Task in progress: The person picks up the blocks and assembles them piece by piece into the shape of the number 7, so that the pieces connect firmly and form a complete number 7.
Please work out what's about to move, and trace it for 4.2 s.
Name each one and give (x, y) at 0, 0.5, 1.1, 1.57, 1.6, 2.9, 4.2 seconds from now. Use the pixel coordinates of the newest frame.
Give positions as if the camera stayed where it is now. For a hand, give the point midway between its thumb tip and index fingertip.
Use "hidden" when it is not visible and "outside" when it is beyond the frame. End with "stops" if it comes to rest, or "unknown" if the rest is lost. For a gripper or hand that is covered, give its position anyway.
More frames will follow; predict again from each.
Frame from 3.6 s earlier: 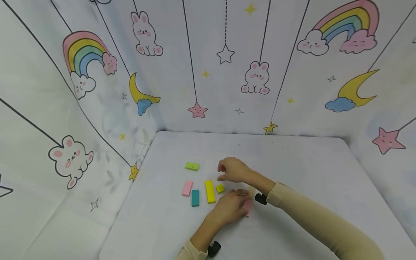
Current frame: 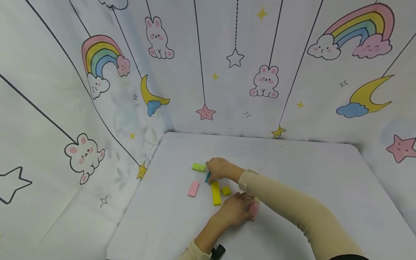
teal rectangular block: (209, 177) (216, 171) (225, 168) (233, 166) (234, 166) (246, 166) (252, 169)
right hand: (210, 177) (218, 172) (228, 170) (236, 168) (237, 167) (249, 167) (254, 170)

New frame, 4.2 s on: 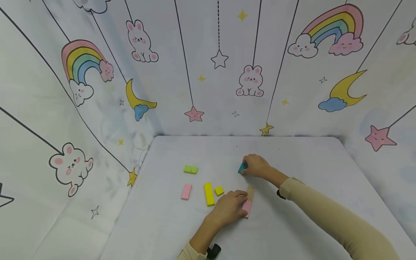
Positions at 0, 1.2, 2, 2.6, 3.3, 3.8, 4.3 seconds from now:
teal rectangular block: (242, 168) (247, 172) (250, 176) (251, 178) (253, 179) stops
right hand: (244, 169) (249, 174) (251, 178) (252, 180) (253, 181) stops

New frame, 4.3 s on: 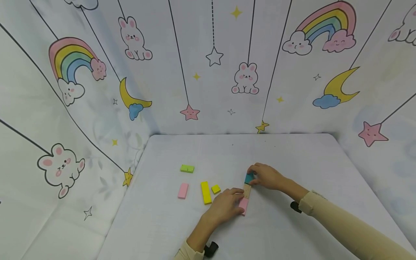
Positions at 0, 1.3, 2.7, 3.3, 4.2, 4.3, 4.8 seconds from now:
left hand: (245, 203) (246, 203) (246, 202) (247, 200) (249, 193) stops

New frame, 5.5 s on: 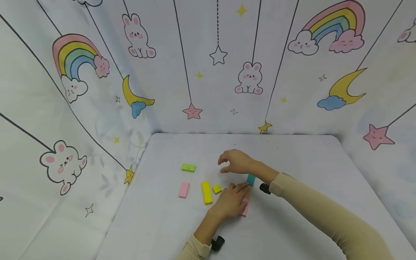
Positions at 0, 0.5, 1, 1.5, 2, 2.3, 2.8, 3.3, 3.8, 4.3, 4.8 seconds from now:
long yellow block: (207, 192) (207, 192) (207, 192) (206, 194) (206, 194) (205, 193) (205, 191) (204, 188) (204, 185) (205, 180) (207, 176)
left hand: (250, 194) (248, 196) (245, 202) (246, 202) (245, 205) (246, 203) (245, 200) (245, 202) (246, 203) (247, 199) (247, 198)
right hand: (221, 170) (206, 180) (202, 194) (203, 197) (204, 198) (204, 197) (204, 194) (204, 190) (204, 187) (204, 181) (207, 177)

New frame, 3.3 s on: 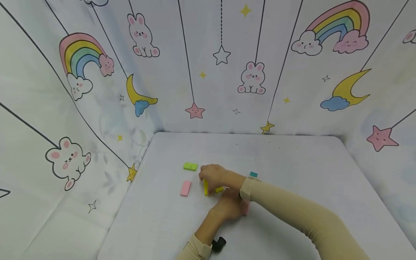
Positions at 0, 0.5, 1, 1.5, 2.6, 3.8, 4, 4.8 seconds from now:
long yellow block: (206, 187) (206, 184) (207, 179) (209, 175) (216, 168) (228, 165) (230, 164) (240, 162)
right hand: (206, 189) (206, 186) (206, 181) (209, 176) (216, 170) (228, 166) (231, 165) (240, 163)

